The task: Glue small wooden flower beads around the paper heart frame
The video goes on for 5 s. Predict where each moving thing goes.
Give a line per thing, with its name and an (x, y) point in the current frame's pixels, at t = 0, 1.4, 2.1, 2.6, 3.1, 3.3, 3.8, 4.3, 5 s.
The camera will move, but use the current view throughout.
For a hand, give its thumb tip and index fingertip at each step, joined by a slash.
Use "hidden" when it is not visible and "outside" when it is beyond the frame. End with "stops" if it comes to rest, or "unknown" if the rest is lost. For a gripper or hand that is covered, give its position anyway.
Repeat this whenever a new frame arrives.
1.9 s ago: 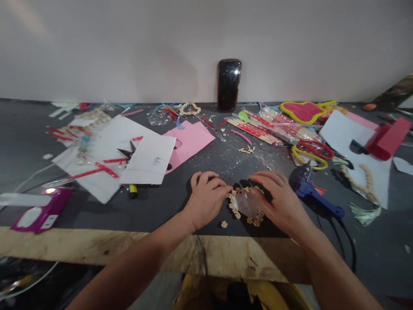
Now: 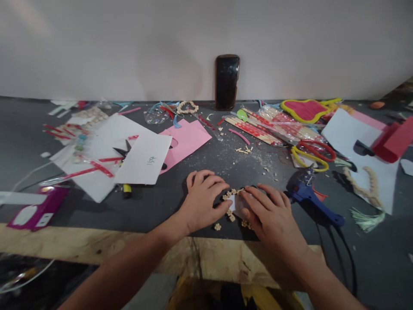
white paper heart with bead border: (236, 205) (244, 207) (242, 207) stops
small wooden flower bead: (217, 226) (217, 226) (217, 226) (217, 227) (234, 234) stops
left hand: (229, 199)/(229, 189) (240, 245)/(242, 223) (220, 252)/(227, 196) (217, 227)/(216, 218) (234, 240)/(235, 233) (231, 233)/(233, 219) (245, 222)/(244, 181) (237, 205)/(241, 182) (237, 191)/(255, 189)
right hand: (247, 207)/(240, 193) (271, 245)/(263, 230) (268, 245)/(263, 231) (269, 240)/(263, 228) (264, 236)/(263, 221) (255, 231)/(261, 210) (254, 227)/(256, 206) stops

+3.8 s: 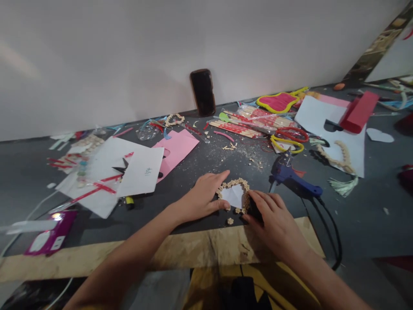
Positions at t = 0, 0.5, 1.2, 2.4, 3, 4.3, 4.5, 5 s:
left hand: (234, 205)/(230, 172) (227, 194)/(228, 173) (227, 183)/(242, 177) (233, 179)/(250, 178) (224, 195)/(227, 182) (237, 209)/(237, 208) (237, 209)/(238, 209) (236, 209)/(234, 192)
right hand: (247, 211)/(245, 192) (247, 210)/(245, 191) (246, 211)/(247, 193) (247, 211)/(248, 193) (249, 211)/(248, 193) (262, 212)/(256, 204) (262, 213)/(257, 204) (255, 212)/(253, 199)

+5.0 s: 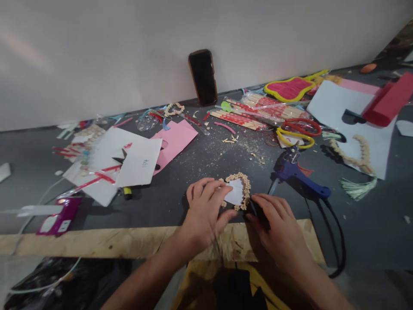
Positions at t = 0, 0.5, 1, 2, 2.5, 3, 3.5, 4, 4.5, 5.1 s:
left hand: (231, 206)/(231, 189) (227, 179)/(230, 174) (225, 176)/(229, 177) (216, 178)/(218, 178) (218, 178)/(219, 180) (217, 203)/(222, 199) (232, 206)/(232, 206) (232, 205)/(232, 207) (232, 205)/(232, 206) (233, 209)/(233, 205)
right hand: (252, 210)/(251, 198) (248, 206)/(246, 197) (245, 205)/(243, 197) (247, 208)/(244, 197) stops

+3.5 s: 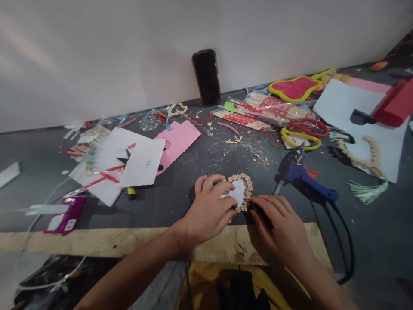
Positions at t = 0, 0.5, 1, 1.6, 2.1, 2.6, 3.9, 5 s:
left hand: (235, 208)/(235, 208) (236, 207)/(236, 209) (235, 207)/(236, 208) (237, 211)/(236, 207) (236, 208)/(236, 209) (236, 208)/(236, 208) (221, 182)/(223, 182) (214, 177)/(218, 178)
right hand: (253, 210)/(249, 201) (253, 210)/(250, 200) (252, 211)/(249, 201) (252, 211)/(249, 201) (252, 211)/(249, 201) (252, 210)/(248, 201) (252, 211)/(247, 200) (278, 209)/(276, 194)

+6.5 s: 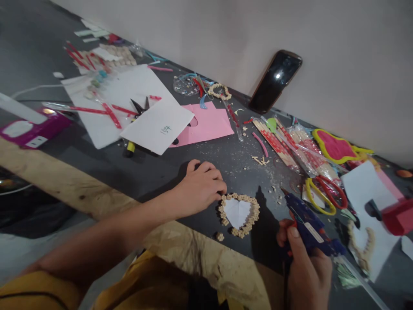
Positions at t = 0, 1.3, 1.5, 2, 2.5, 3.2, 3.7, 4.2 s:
blue hot glue gun: (308, 227) (303, 227) (298, 226) (303, 212) (283, 208) (280, 208) (278, 209) (276, 209)
left hand: (219, 193)/(221, 195) (230, 201)/(228, 194) (234, 203)/(234, 189) (236, 207)/(240, 189) (238, 208)/(242, 193) (233, 200)/(235, 194) (236, 198)/(236, 197) (236, 198)/(236, 199)
right hand: (289, 222)/(286, 221) (286, 224)/(279, 224) (275, 222)/(277, 224) (272, 214)/(280, 213) (261, 210)/(270, 209) (260, 210)/(268, 206) (259, 211)/(266, 204) (260, 212)/(272, 196)

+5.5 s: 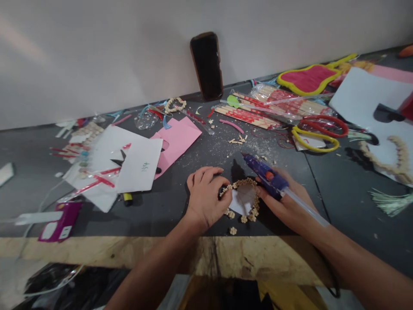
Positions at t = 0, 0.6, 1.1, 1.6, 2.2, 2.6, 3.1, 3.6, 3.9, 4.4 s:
left hand: (227, 188)/(228, 187) (228, 190)/(230, 183) (221, 194)/(222, 189) (220, 188)/(222, 186) (227, 190)/(228, 186) (227, 188)/(229, 187) (229, 189)/(230, 187) (221, 189)/(227, 182) stops

